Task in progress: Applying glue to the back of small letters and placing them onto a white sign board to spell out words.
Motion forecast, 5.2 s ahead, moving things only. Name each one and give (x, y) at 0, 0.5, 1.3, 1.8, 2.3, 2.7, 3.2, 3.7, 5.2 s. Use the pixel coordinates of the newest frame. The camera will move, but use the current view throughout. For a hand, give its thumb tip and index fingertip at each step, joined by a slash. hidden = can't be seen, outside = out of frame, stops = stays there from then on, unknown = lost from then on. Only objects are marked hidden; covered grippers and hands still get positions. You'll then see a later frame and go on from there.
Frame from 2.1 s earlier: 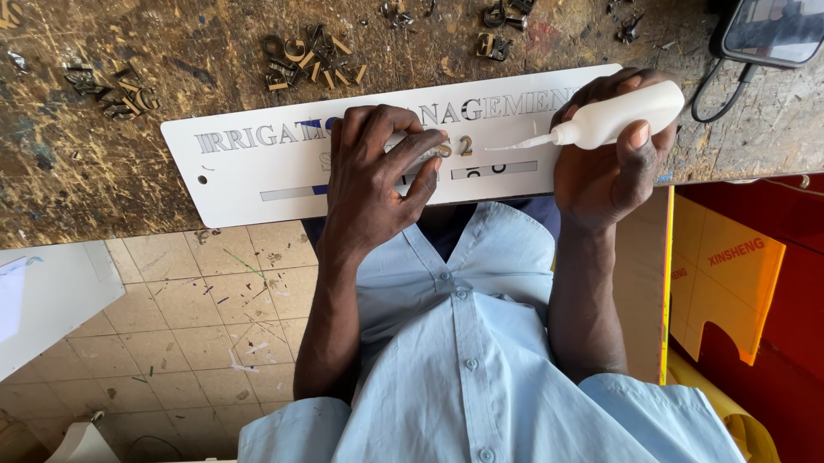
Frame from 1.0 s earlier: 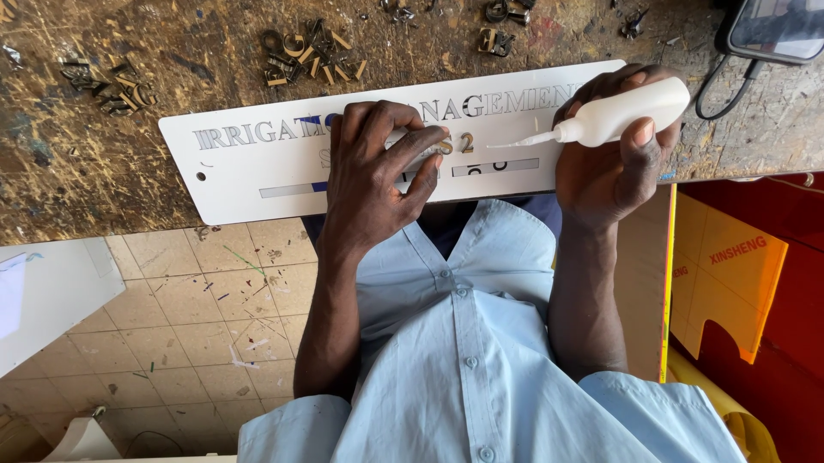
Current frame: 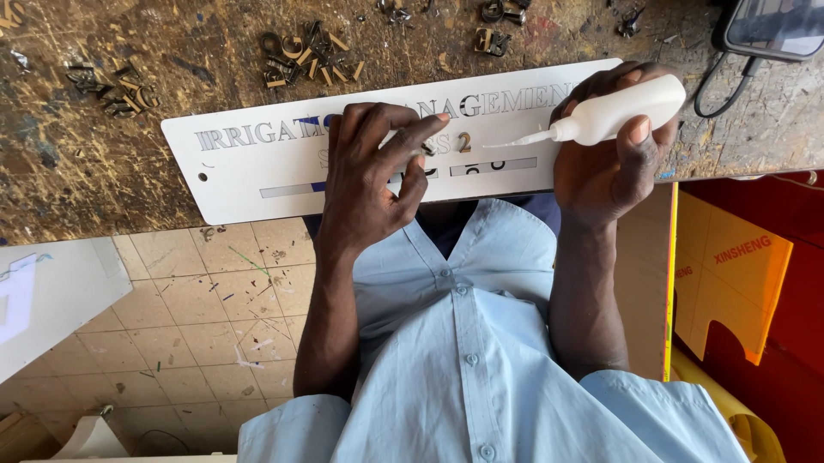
white plastic glue bottle: (621, 109) (620, 108) (619, 108) (618, 109) (619, 110) (615, 110) (554, 121) (542, 121) (541, 128)
small gold letter S: (424, 150) (430, 150) (440, 148) (441, 148) (440, 148) (442, 149) (419, 142) stops
left hand: (411, 157)/(444, 116) (431, 146)/(435, 146) (438, 153)/(441, 133) (438, 154)/(440, 137) (437, 155)/(439, 138) (439, 152)/(440, 139) (417, 151)/(417, 130) stops
right hand: (635, 125)/(640, 87) (634, 123)/(642, 81) (633, 123)/(634, 84) (633, 125)/(640, 83) (632, 125)/(641, 87) (631, 125)/(629, 90) (554, 131)/(572, 111) (537, 128)/(560, 109) (536, 137)/(556, 111)

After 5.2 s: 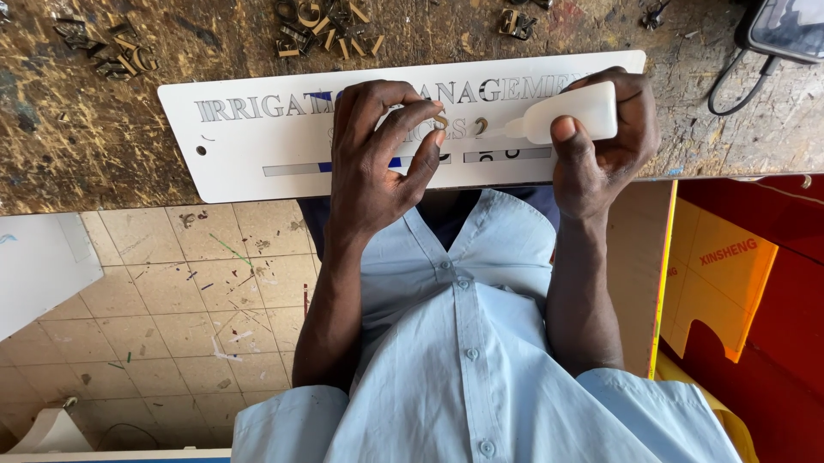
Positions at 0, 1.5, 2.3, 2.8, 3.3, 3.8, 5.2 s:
white plastic glue bottle: (565, 116) (599, 102) (624, 84) (637, 80) stops
small gold letter S: (440, 122) (446, 126) (459, 131) stops
left hand: (436, 128)/(437, 109) (443, 133)/(443, 115) (456, 135)/(459, 119) stops
right hand: (563, 123)/(579, 100) (605, 113)/(625, 89) (625, 96)/(644, 76) (608, 103)/(659, 79) stops

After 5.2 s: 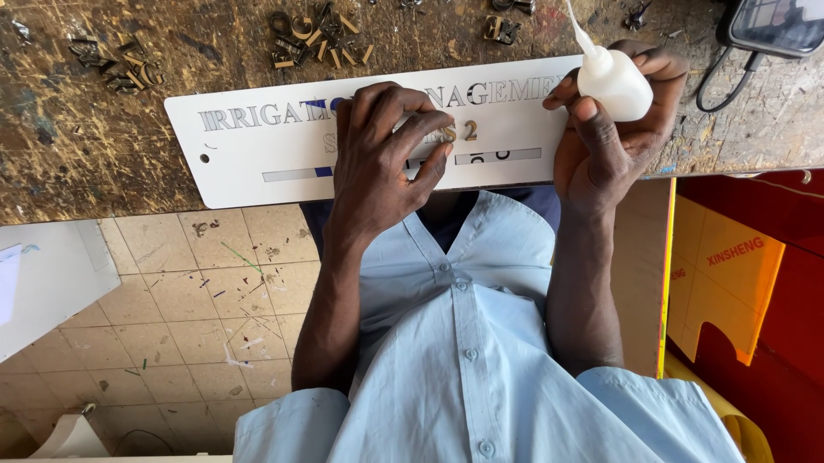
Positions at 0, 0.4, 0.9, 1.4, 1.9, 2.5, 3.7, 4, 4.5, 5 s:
white plastic glue bottle: (613, 82) (613, 83) (614, 82) (614, 83) (596, 82) (588, 13) (593, 19) stops
right hand: (585, 104)/(636, 73) (585, 105)/(635, 74) (585, 104)/(637, 74) (587, 106)/(638, 75) (571, 108)/(628, 76) (551, 23)/outside (465, 131)/(455, 132) (465, 130)/(455, 135) (471, 129)/(463, 125) (488, 127)/(482, 119)

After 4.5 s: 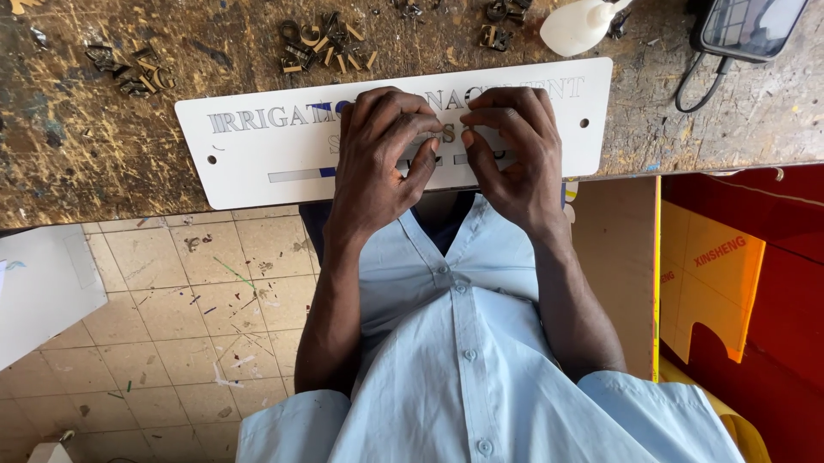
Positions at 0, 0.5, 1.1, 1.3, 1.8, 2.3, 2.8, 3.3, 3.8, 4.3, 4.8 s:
white plastic glue bottle: (577, 27) (577, 27) (577, 27) (577, 27) (577, 27) (577, 27) (577, 27) (577, 27) (581, 32) (544, 88) (537, 106)
small gold letter E: hidden hidden hidden hidden hidden (497, 115) (460, 166) (449, 188) (330, 135) (402, 126) (394, 125)
left hand: (434, 138)/(444, 131) (434, 135)/(443, 130) (386, 127)/(394, 125) (456, 94)/(457, 77) (478, 50)/(473, 30) (480, 133)/(492, 100) (449, 178)/(465, 169) (438, 194)/(455, 175) (327, 154)/(340, 128) (400, 142)/(397, 123) (393, 141)/(390, 116)
right hand: (468, 129)/(460, 125) (484, 125)/(478, 118) (512, 113)/(505, 107) (511, 91)/(516, 62) (516, 85)/(512, 67) (508, 117)/(492, 125) (471, 162)/(465, 169) (468, 173)/(459, 188) (542, 61)/outside (523, 113)/(571, 53) (540, 105)/(541, 87)

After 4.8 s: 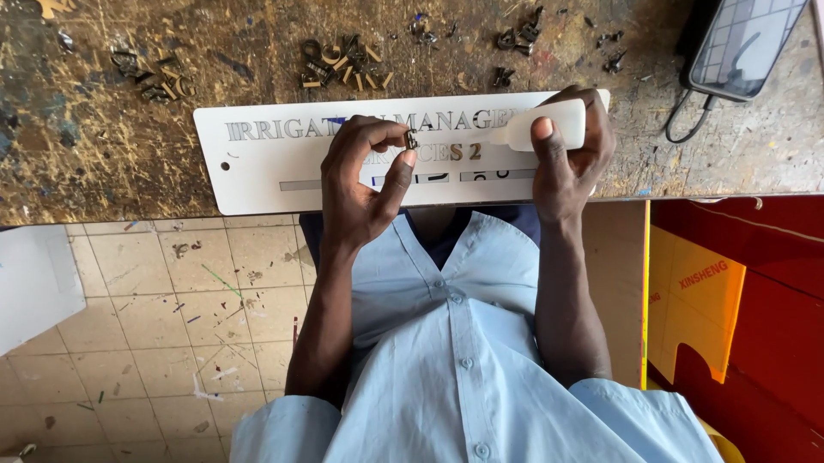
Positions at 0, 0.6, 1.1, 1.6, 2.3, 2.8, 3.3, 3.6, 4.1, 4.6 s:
white plastic glue bottle: (542, 129) (531, 134) (526, 132) (526, 136) (528, 133) (535, 133) (534, 136) (532, 136) (533, 140) (543, 140)
right hand: (548, 128)/(547, 111) (524, 134)/(534, 125) (519, 125)/(532, 128) (519, 130)/(531, 134) (521, 127)/(533, 130) (530, 127)/(543, 127) (529, 130)/(541, 130) (526, 131)/(538, 129) (526, 134)/(539, 132) (541, 137)/(551, 132)

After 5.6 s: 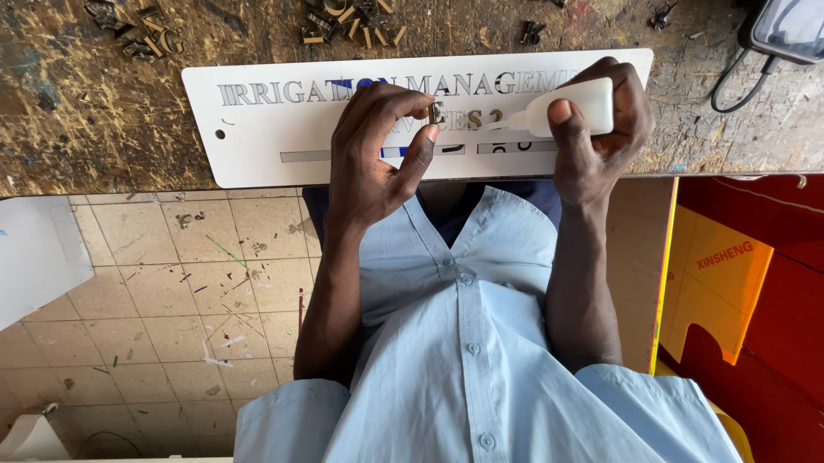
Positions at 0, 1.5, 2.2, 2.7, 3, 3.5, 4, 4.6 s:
white plastic glue bottle: (565, 111) (622, 0) stops
small gold letter E: (435, 113) (461, 122) stops
left hand: (430, 125)/(431, 107) (448, 130)/(451, 117) (454, 127)/(451, 111) (447, 129)/(450, 120) stops
right hand: (561, 103)/(570, 101) (618, 66)/(636, 68) (469, 126)/(466, 107) stops

